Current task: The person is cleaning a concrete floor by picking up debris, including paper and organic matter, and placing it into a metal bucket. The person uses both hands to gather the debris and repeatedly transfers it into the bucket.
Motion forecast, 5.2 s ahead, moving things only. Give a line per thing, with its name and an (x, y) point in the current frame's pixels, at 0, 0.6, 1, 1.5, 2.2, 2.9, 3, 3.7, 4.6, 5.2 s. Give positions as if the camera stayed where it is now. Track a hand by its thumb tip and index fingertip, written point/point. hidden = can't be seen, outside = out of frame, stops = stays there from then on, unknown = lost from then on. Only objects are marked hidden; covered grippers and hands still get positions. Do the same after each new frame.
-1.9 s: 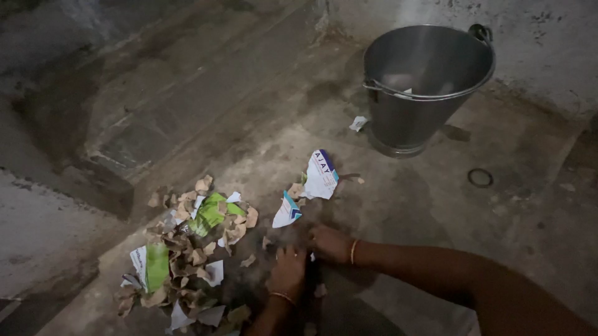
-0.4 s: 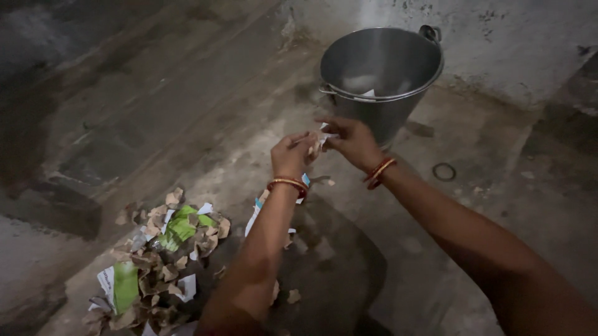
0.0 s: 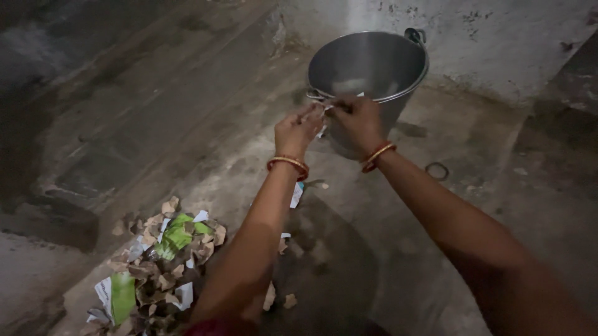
white paper scrap with teal and blue chevron: (296, 194) (296, 194) (296, 194) (296, 194) (296, 194) (296, 194) (254, 244) (277, 272) hidden hidden
small crumpled white paper scrap: (317, 133) (317, 133) (317, 133) (317, 133) (295, 186) (264, 260) (268, 271) (293, 256) (382, 74) hidden
left hand: (317, 113)/(316, 109) (344, 98)/(342, 63) (280, 205)/(265, 187) (264, 252)/(248, 234) (264, 249)/(252, 234) (273, 275)/(256, 245) (275, 290)/(260, 256) (279, 245)/(277, 241) (351, 97)/(348, 75) (350, 88)/(342, 51)
right hand: (331, 110)/(330, 102) (369, 96)/(361, 76) (334, 155)/(315, 145) (324, 162)/(317, 144) (317, 156)/(319, 153) (267, 272)/(260, 252) (275, 283)/(269, 266) (296, 247)/(294, 244) (364, 93)/(364, 80) (370, 96)/(374, 65)

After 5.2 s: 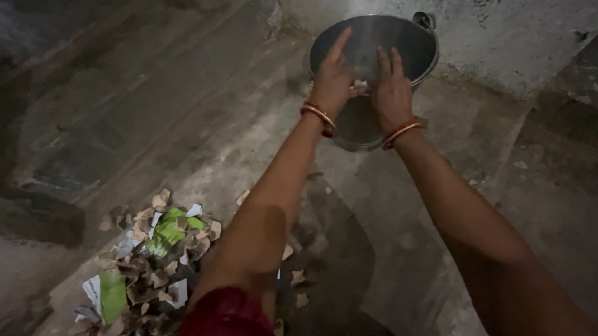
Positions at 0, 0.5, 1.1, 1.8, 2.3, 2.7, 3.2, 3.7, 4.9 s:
white paper scrap with teal and blue chevron: hidden (261, 256) (255, 264) (262, 252) (284, 228) (293, 231) stops
large torn white paper: hidden hidden outside (275, 280) (277, 231) (258, 215) (249, 215) (249, 215) hidden
left hand: (356, 73)/(349, 33) (258, 231)/(254, 196) outside/(175, 309) (267, 278)/(261, 256) (268, 237)/(262, 227) (287, 246)/(283, 220) (288, 248)/(284, 227) (299, 168)/(298, 167) (277, 159)/(265, 143)
right hand: (375, 82)/(382, 49) (303, 167)/(296, 148) (283, 278)/(262, 263) (279, 269)/(266, 259) (298, 228)/(296, 223) (314, 199)/(310, 194) (328, 219)/(319, 215) (303, 169)/(304, 157) (330, 120)/(320, 107)

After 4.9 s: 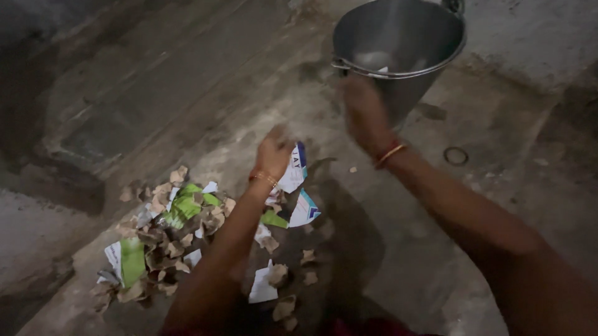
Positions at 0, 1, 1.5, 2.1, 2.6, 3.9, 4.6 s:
large torn white paper: hidden (276, 205) (283, 145) (291, 159) (313, 153) (310, 169) (310, 169)
handful of brown and green scraps: hidden (268, 241) (275, 173) (289, 185) (295, 182) (362, 76) (372, 63)
left hand: (292, 141)/(281, 125) (269, 245)/(265, 237) (278, 178)/(276, 176) (290, 187)/(282, 187) (294, 183)/(293, 189) (348, 77)/(346, 79) (359, 45)/(364, 22)
right hand: (349, 103)/(340, 90) (283, 243)/(280, 241) (290, 180)/(286, 168) (308, 180)/(306, 174) (307, 178)/(302, 173) (394, 70)/(386, 47) (394, 76)/(398, 36)

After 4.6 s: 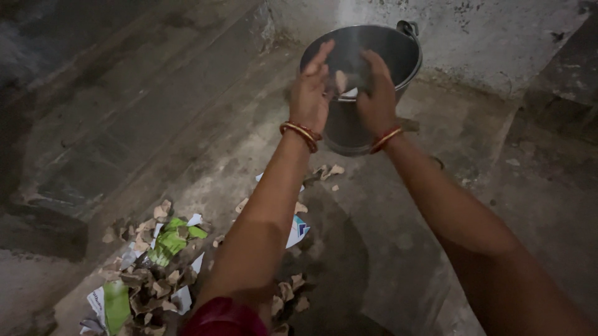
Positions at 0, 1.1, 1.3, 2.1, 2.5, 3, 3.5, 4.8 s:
white paper scrap with teal and blue chevron: (297, 231) (300, 244) (287, 242) (273, 198) stops
handful of brown scraps: hidden (291, 224) (289, 227) (285, 211) (289, 173) (314, 106) hidden hidden
left hand: (325, 66)/(328, 44) (296, 259)/(293, 240) (290, 252)/(286, 242) (285, 211)/(282, 204) (279, 174)/(283, 175) (298, 135)/(293, 132) (341, 92)/(324, 72) (294, 311)/(298, 295)
right hand: (364, 91)/(362, 54) (307, 232)/(303, 227) (304, 242)/(301, 236) (292, 207)/(290, 205) (293, 164)/(295, 163) (329, 98)/(328, 91) (372, 81)/(366, 50) (304, 293)/(295, 275)

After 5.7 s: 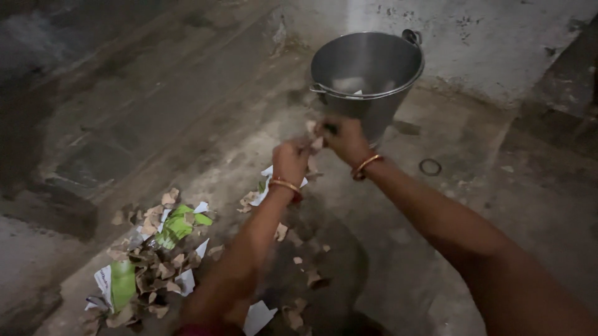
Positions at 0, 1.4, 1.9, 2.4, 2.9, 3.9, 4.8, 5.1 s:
handful of brown and white scraps: (314, 138) (320, 117) (325, 118) (343, 87) hidden hidden hidden hidden
handful of mixed small scraps: hidden hidden hidden hidden hidden (296, 226) (283, 207) (294, 152)
left hand: (308, 148)/(311, 145) (319, 124)/(312, 129) (321, 119)/(320, 115) (334, 76)/(339, 80) (339, 58)/(331, 56) (305, 241)/(288, 221) (280, 208)/(280, 204) (287, 150)/(283, 154)
right hand: (319, 131)/(320, 130) (331, 117)/(325, 110) (326, 123)/(330, 115) (349, 80)/(352, 79) (375, 68)/(379, 45) (312, 237)/(301, 218) (283, 215)/(276, 206) (298, 158)/(289, 146)

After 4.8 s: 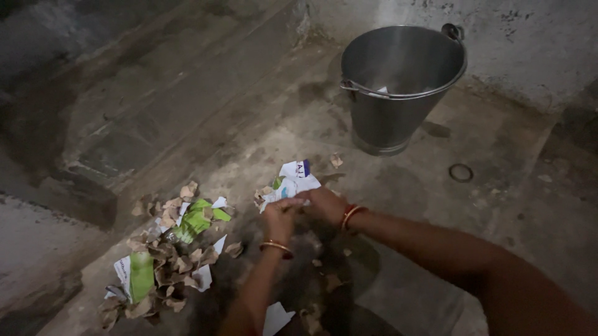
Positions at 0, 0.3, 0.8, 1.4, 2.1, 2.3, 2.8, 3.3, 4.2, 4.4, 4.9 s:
handful of mixed small scraps: (303, 203) (318, 147) (377, 71) hidden hidden hidden hidden hidden hidden hidden hidden
handful of brown scraps: hidden hidden hidden hidden (302, 232) (308, 232) (309, 222) (302, 222) (346, 123) (343, 103) hidden
left hand: (299, 203)/(300, 199) (310, 144)/(306, 148) (372, 59)/(370, 52) (317, 120)/(319, 113) (314, 232)/(315, 227) (309, 231)/(309, 230) (298, 213)/(301, 217) (299, 220)/(300, 225) (341, 119)/(338, 123) (328, 99)/(327, 103) (386, 62)/(357, 40)
right hand: (302, 210)/(295, 201) (322, 153)/(314, 140) (396, 70)/(388, 55) (372, 113)/(358, 96) (317, 235)/(308, 225) (313, 234)/(312, 227) (310, 219)/(312, 214) (324, 189)/(325, 185) (356, 123)/(361, 119) (361, 99)/(364, 91) (407, 67)/(425, 36)

